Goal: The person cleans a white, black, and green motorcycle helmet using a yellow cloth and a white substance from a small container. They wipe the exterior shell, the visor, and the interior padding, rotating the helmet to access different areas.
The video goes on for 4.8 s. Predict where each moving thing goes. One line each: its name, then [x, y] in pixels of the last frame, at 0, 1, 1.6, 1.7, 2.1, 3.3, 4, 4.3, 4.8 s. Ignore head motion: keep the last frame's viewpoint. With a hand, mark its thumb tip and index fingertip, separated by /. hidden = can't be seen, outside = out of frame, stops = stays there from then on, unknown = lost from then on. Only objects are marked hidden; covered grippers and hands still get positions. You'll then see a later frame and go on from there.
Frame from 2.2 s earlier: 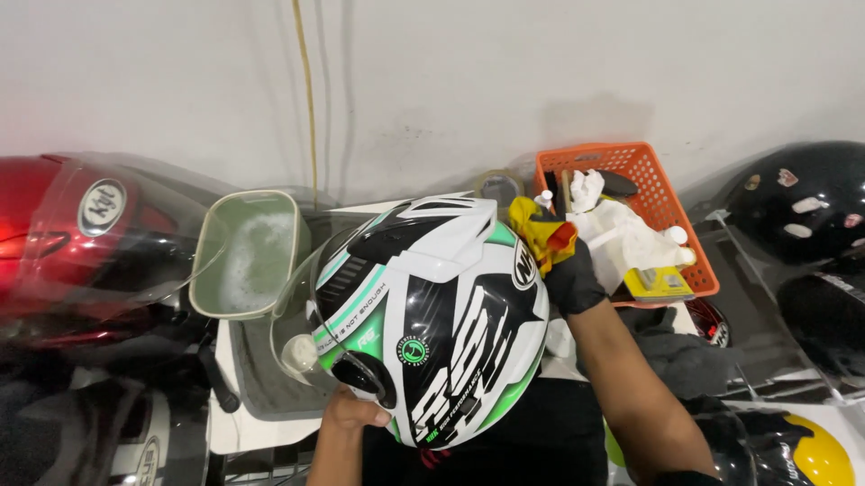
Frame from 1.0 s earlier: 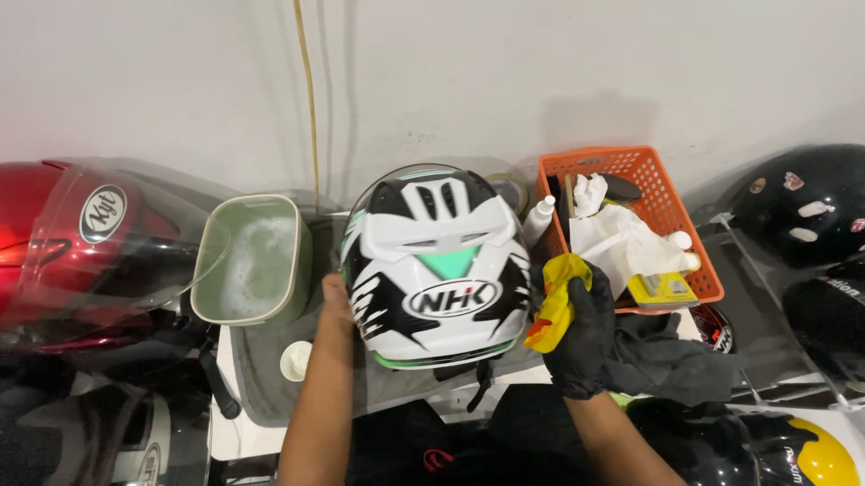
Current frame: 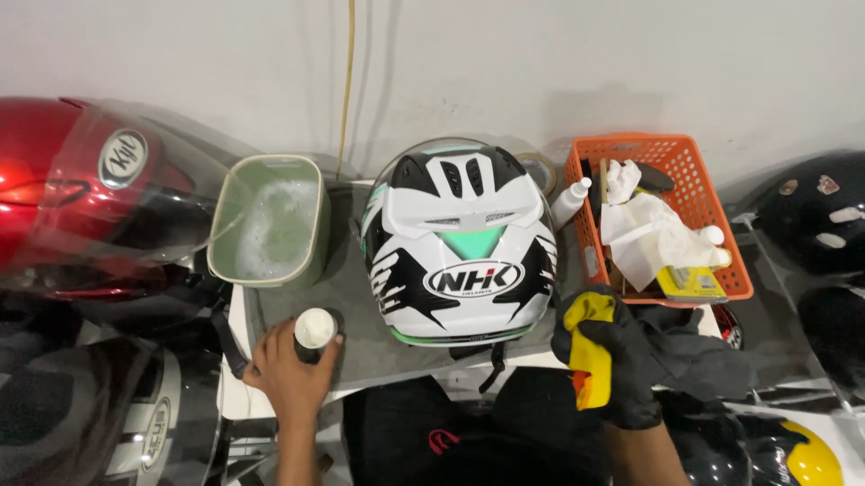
yellow cloth: [589, 347] [471, 393] [567, 352] [551, 320] [455, 334] [449, 336] [497, 330] stops
small jar of white paste: [315, 331] [439, 389] [335, 347] [331, 337] [329, 327] [314, 312] stops
left hand: [340, 340]/[298, 322] [454, 413]/[435, 359] [357, 367]/[319, 331] [347, 355]/[315, 321] [349, 345]/[320, 312] [469, 233]/[487, 164] [466, 232]/[480, 172] [470, 229]/[478, 174] [472, 226]/[475, 169]
right hand: [589, 333]/[583, 299] [489, 408]/[464, 383] [601, 341]/[579, 298] [561, 322]/[571, 285] [459, 356]/[439, 345] [441, 351]/[427, 345] [493, 348]/[484, 330] [494, 341]/[487, 320] [497, 343]/[482, 320]

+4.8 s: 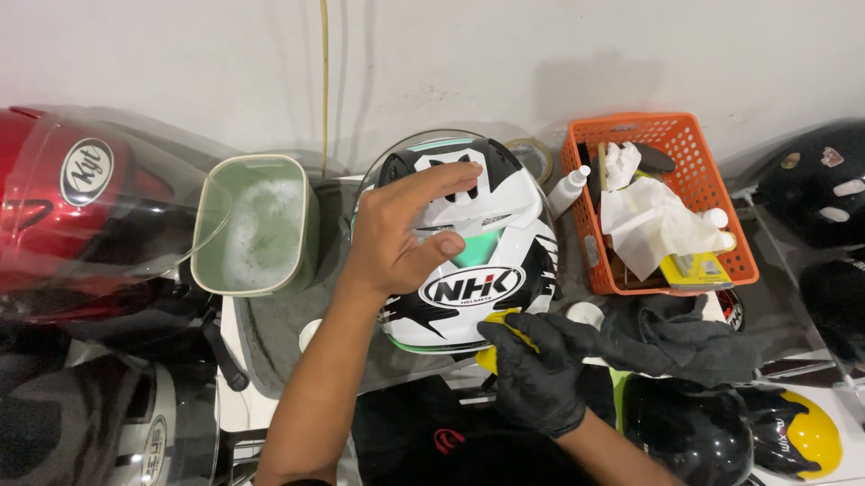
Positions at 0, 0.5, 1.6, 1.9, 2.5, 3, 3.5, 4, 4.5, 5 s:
yellow cloth: [500, 333] [474, 316] [528, 299] [463, 286] [518, 281] [461, 277] [519, 271] [481, 275] [517, 264] [497, 257]
left hand: [470, 239]/[470, 173] [469, 239]/[472, 172] [402, 242]/[461, 185] [391, 238]/[462, 182] [389, 233]/[457, 181] [366, 234]/[453, 178] [346, 238]/[454, 178] [344, 230]/[454, 173] [348, 229]/[454, 177] [350, 216]/[452, 171]
right hand: [501, 348]/[485, 326] [454, 365]/[443, 340] [536, 272]/[547, 220] [427, 326]/[448, 259] [493, 282]/[514, 229] [434, 305]/[442, 239] [518, 256]/[513, 216] [468, 262]/[448, 242] [502, 236]/[491, 218] [470, 241]/[464, 218]

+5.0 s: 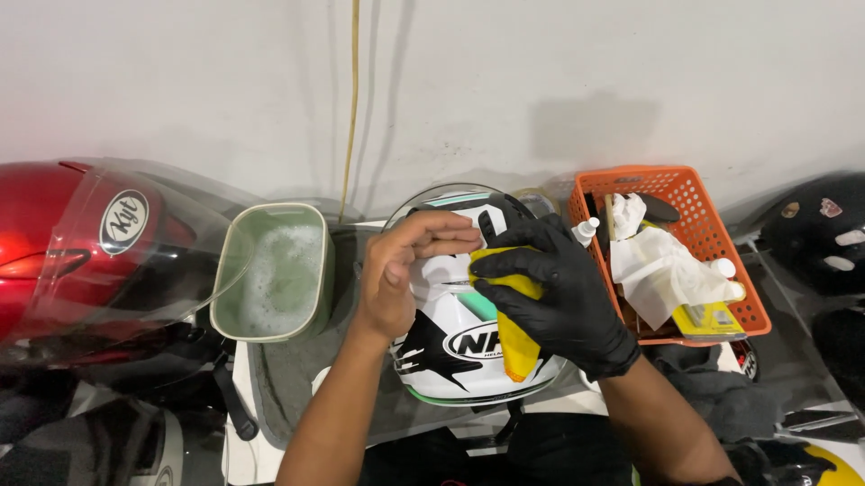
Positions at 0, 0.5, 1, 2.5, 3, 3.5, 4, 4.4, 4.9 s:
yellow cloth: [512, 305] [540, 301] [519, 298] [533, 293] [530, 294] [528, 296] [531, 296] [533, 290] [531, 285]
left hand: [380, 272]/[468, 223] [386, 270]/[471, 221] [408, 269]/[469, 227] [426, 259]/[463, 230] stops
right hand: [485, 289]/[480, 267] [511, 279]/[516, 259] [480, 276]/[492, 263] [496, 270]/[503, 254] [484, 270]/[494, 252] [482, 274]/[493, 256] [487, 272]/[501, 255] stops

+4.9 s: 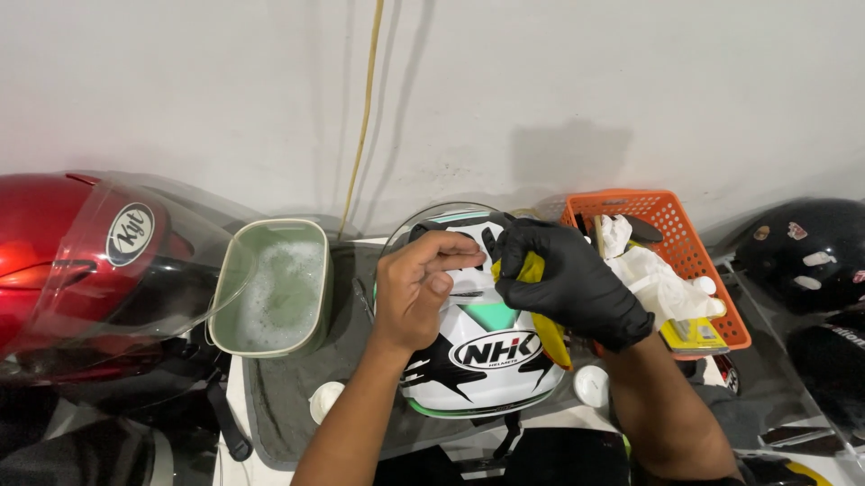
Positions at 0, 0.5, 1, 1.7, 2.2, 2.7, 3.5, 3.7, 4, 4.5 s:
yellow cloth: [538, 297] [540, 301] [547, 300] [558, 307] [535, 304] [558, 338] [544, 317] [543, 335] [450, 386] [548, 385]
left hand: [450, 274]/[475, 248] [448, 276]/[474, 252] [440, 281]/[470, 258] [437, 276]/[469, 252] [439, 278]/[463, 250] [438, 279]/[464, 251] [402, 264]/[454, 249] [397, 265]/[456, 246] [399, 251]/[458, 243] [411, 258]/[456, 241]
right hand: [495, 282]/[510, 271] [491, 287]/[517, 279] [517, 271]/[523, 259] [537, 285]/[539, 269] [499, 330]/[494, 305] [562, 323]/[559, 296] [495, 364]/[528, 297] [440, 396]/[502, 314] [384, 465]/[385, 389] [560, 352]/[566, 305]

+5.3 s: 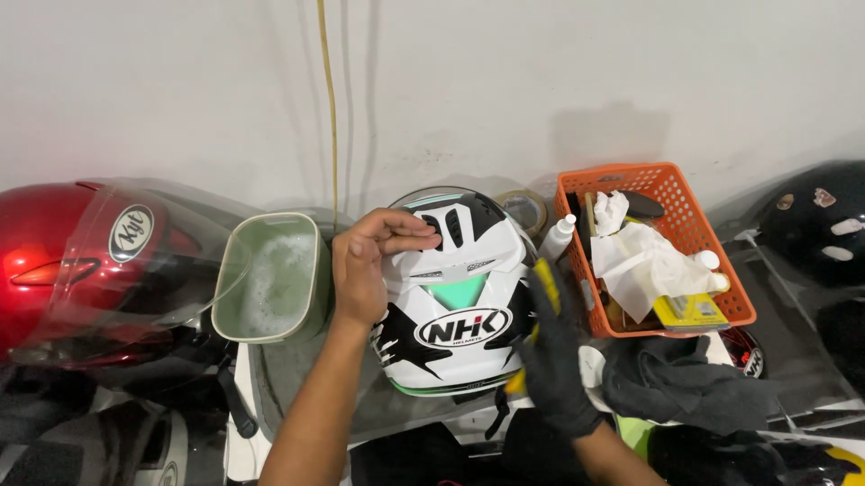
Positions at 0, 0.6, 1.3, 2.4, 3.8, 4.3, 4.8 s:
yellow cloth: [532, 328] [425, 368] [521, 321] [463, 349] [493, 300] [516, 303] [451, 350]
left hand: [356, 243]/[419, 227] [340, 251]/[419, 228] [351, 248]/[417, 230] [352, 248]/[414, 231] [358, 251]/[417, 226] stops
right hand: [516, 345]/[528, 274] [372, 424]/[366, 370] [462, 373]/[521, 291] [403, 434]/[407, 352] [424, 378]/[464, 290] [472, 357]/[493, 278] [401, 456]/[401, 364]

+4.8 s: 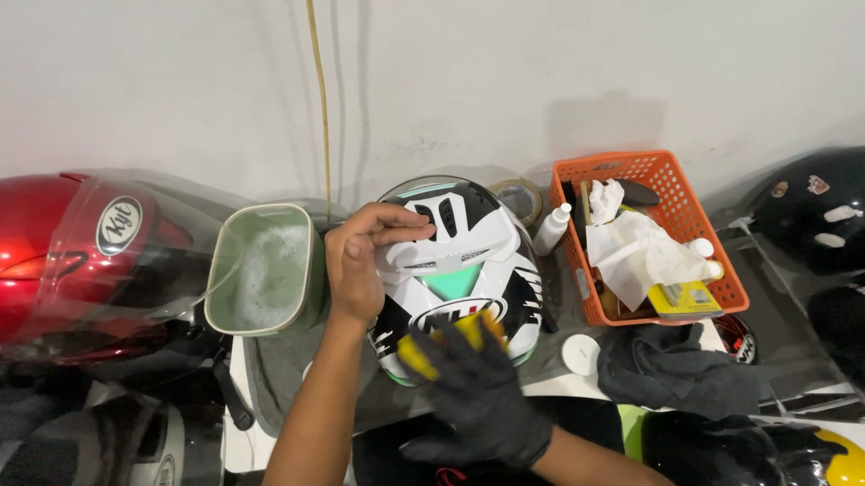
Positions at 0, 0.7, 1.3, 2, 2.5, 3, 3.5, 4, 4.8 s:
yellow cloth: [450, 343] [535, 291] [438, 375] [486, 358] [528, 401] [531, 422] [529, 423] [516, 412] [483, 414]
small jar of white paste: [308, 371] [308, 371] [308, 371] [308, 371] [308, 371] [308, 371] [311, 384] [392, 432] [408, 421]
left hand: [354, 242]/[412, 220] [343, 235]/[418, 216] [356, 239]/[414, 215] [357, 241]/[414, 217] [325, 262]/[379, 226] [327, 402]/[283, 371] [348, 386]/[309, 368] [435, 438]/[393, 396] [446, 432]/[421, 389]
right hand: [400, 450]/[399, 358] [535, 275]/[535, 237] [395, 431]/[393, 378] [422, 431]/[446, 354] [534, 398]/[546, 332] [550, 411]/[548, 382] [544, 418]/[551, 391] [524, 431]/[515, 394] [483, 431]/[467, 405]

